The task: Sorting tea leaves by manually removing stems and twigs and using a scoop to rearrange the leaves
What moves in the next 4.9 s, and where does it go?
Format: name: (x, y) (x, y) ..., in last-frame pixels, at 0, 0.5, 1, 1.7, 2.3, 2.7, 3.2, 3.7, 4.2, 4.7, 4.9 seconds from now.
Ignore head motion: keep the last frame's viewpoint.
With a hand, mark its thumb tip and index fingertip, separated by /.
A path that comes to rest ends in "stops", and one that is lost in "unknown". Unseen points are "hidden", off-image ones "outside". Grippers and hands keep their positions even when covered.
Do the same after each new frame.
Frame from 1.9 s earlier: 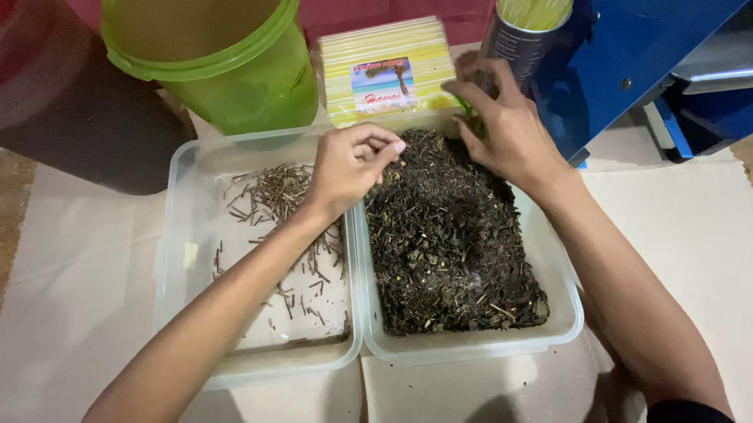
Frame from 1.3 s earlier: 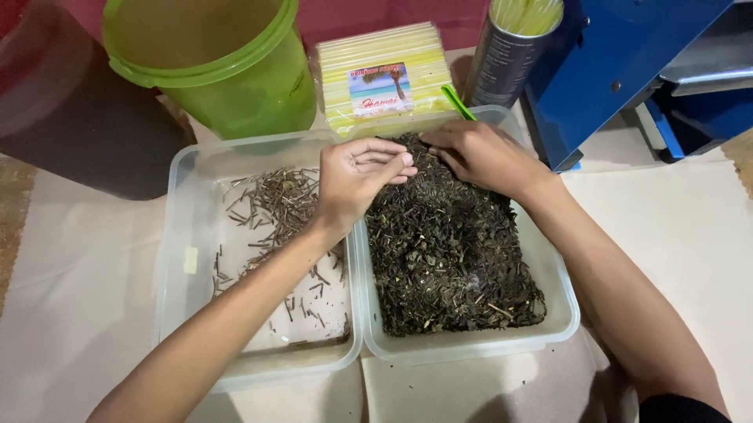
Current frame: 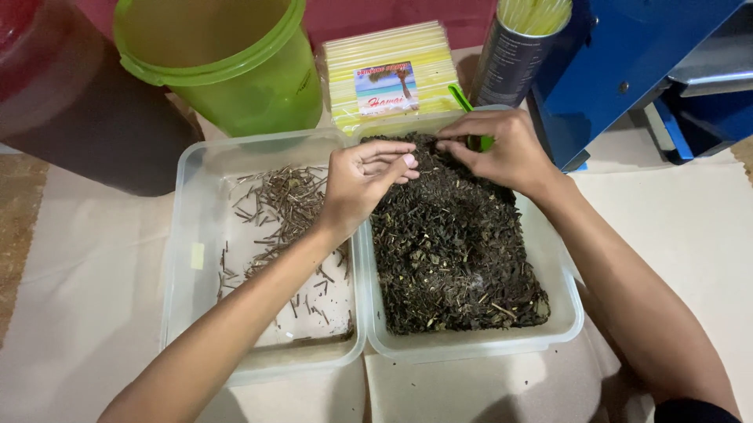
left hand: (416, 162)/(418, 146) (420, 170)/(418, 155) (419, 166)/(420, 159) (328, 195)/(331, 190) (340, 207)/(343, 206) (359, 189)/(358, 185) (378, 178)/(386, 175) (399, 168)/(412, 142) (404, 172)/(414, 157) (400, 178)/(406, 160) (406, 187)/(410, 166)
right hand: (441, 145)/(435, 139) (427, 166)/(421, 159) (426, 169)/(414, 152) (372, 202)/(357, 187) (339, 225)/(334, 210) (399, 179)/(398, 165) (447, 177)/(458, 169) (430, 178)/(431, 175) (431, 167)/(425, 161) (419, 173)/(409, 159) (421, 179)/(412, 159)

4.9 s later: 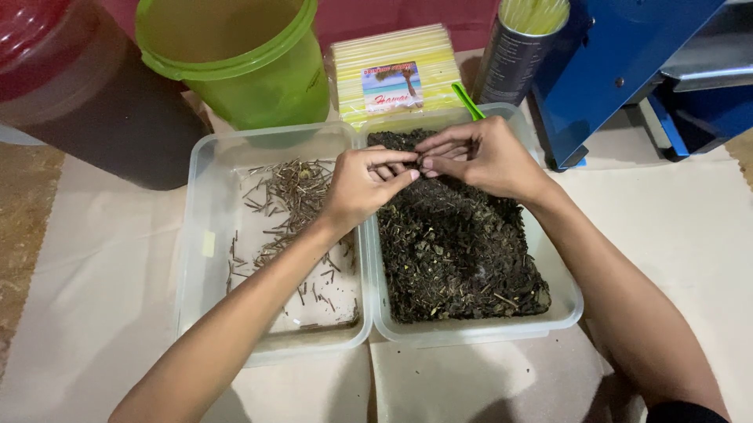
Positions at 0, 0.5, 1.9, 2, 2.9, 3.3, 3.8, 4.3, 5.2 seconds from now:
green plastic scoop: (475, 112) (475, 112) (475, 112) (475, 112) (475, 112) (475, 112) (475, 112) (448, 113) (490, 136)
left hand: (413, 176)/(417, 156) (414, 174)/(418, 166) (407, 168)/(413, 154) (409, 162)/(415, 147) (374, 185)/(351, 184) (370, 186)/(359, 200) (370, 187)/(358, 204) (367, 180)/(355, 193) (421, 157)/(400, 190)
right hand: (427, 167)/(418, 148) (430, 164)/(426, 151) (424, 163)/(423, 155) (422, 162)/(420, 154) (454, 112)/(488, 120) (514, 154)/(542, 151) (510, 152)/(540, 147) (464, 122)/(474, 97) (501, 137)/(486, 104)

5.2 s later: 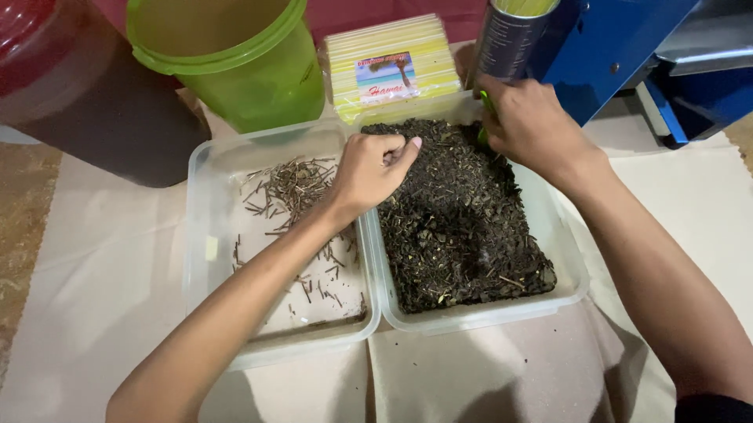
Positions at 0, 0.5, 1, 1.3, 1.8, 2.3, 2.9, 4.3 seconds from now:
green plastic scoop: (487, 118) (462, 141) (460, 95) (466, 138) (521, 234) (510, 253) (439, 290) (475, 130)
left hand: (419, 145)/(400, 179) (397, 123)/(378, 173) (377, 117)/(364, 162) (381, 120)/(370, 163) (389, 122)/(377, 166) (391, 124)/(381, 167) (389, 120)/(376, 167) (404, 142)/(402, 144)
right hand: (496, 120)/(479, 89) (453, 160)/(449, 158) (452, 100)/(457, 90) (468, 127)/(458, 101) (527, 237)/(532, 225) (536, 267)/(539, 252) (453, 309)/(463, 295) (493, 131)/(525, 148)

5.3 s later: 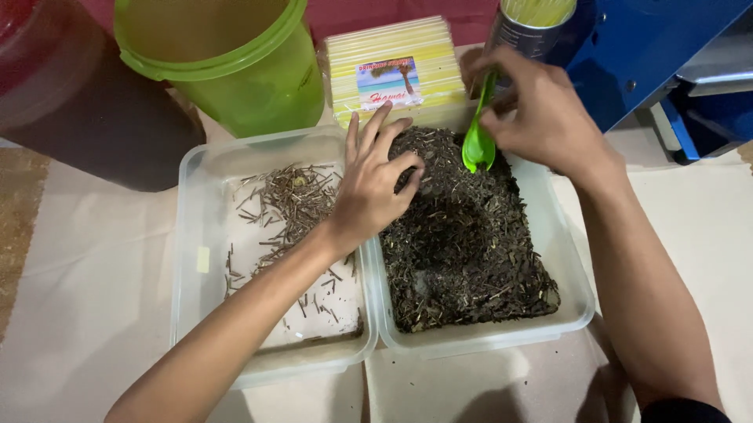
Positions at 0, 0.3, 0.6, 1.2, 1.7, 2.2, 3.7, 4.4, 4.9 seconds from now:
green plastic scoop: (480, 132) (467, 125) (456, 107) stops
left hand: (423, 171)/(419, 173) (413, 158)/(416, 156) (410, 158)/(415, 150) (415, 162)/(418, 155) (413, 163)/(414, 158) (406, 164)/(411, 163) (376, 158)/(407, 150) stops
right hand: (489, 113)/(469, 76) (463, 145)/(450, 131) (440, 170)/(426, 164) (435, 152)/(429, 143) (439, 145)/(440, 135) (449, 164)/(442, 147) (431, 226)/(425, 201) (453, 145)/(439, 137) (451, 154)/(418, 142)

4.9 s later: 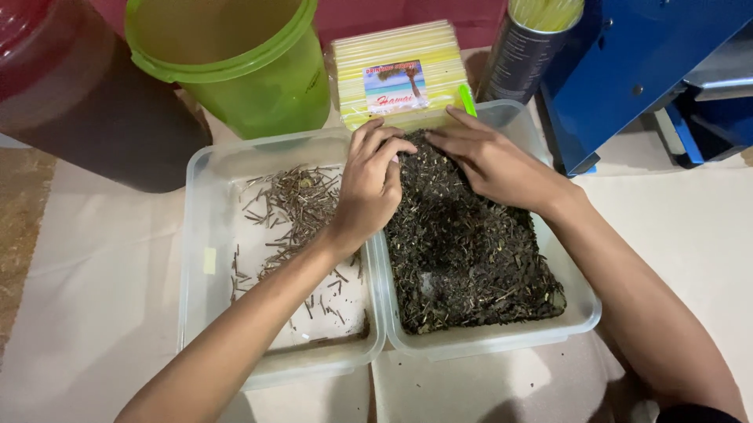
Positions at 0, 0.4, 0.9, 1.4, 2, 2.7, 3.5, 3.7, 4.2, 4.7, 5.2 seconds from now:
left hand: (387, 162)/(416, 156) (393, 160)/(414, 156) (413, 164)/(419, 158) (414, 163)/(416, 158) (422, 167)/(421, 165) (413, 164)/(420, 155) (414, 166)/(428, 159) (417, 168)/(428, 161) (414, 161)/(425, 153) (392, 160)/(389, 143) (310, 198)/(306, 177)
right hand: (459, 158)/(426, 146) (447, 165)/(447, 158) (461, 142)/(442, 133) (448, 191)/(463, 180) (437, 165)/(427, 152) (458, 153)/(459, 148) (458, 142)/(450, 135) (457, 150)/(448, 142) (453, 169)/(444, 168) (395, 163)/(393, 141) (327, 207)/(313, 200)

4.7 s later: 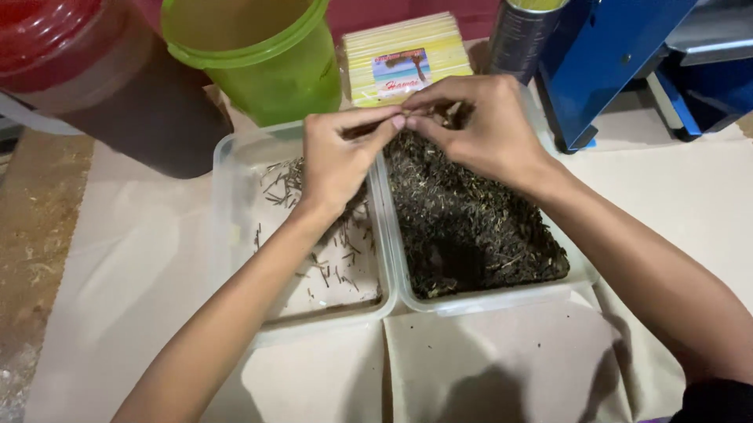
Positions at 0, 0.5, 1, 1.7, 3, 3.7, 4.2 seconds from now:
green plastic scoop: (476, 70) (476, 70) (486, 90) (493, 105) (490, 97) (510, 124) (505, 91)
left hand: (402, 125)/(400, 110) (329, 164)/(325, 146) (358, 169)/(365, 157) (421, 138)/(419, 128) (424, 127)/(426, 132) stops
right hand: (406, 125)/(403, 104) (344, 173)/(331, 166) (417, 136)/(411, 121) (476, 106)/(477, 74) (480, 103)/(471, 101) (507, 105)/(498, 46) (463, 143)/(466, 136)

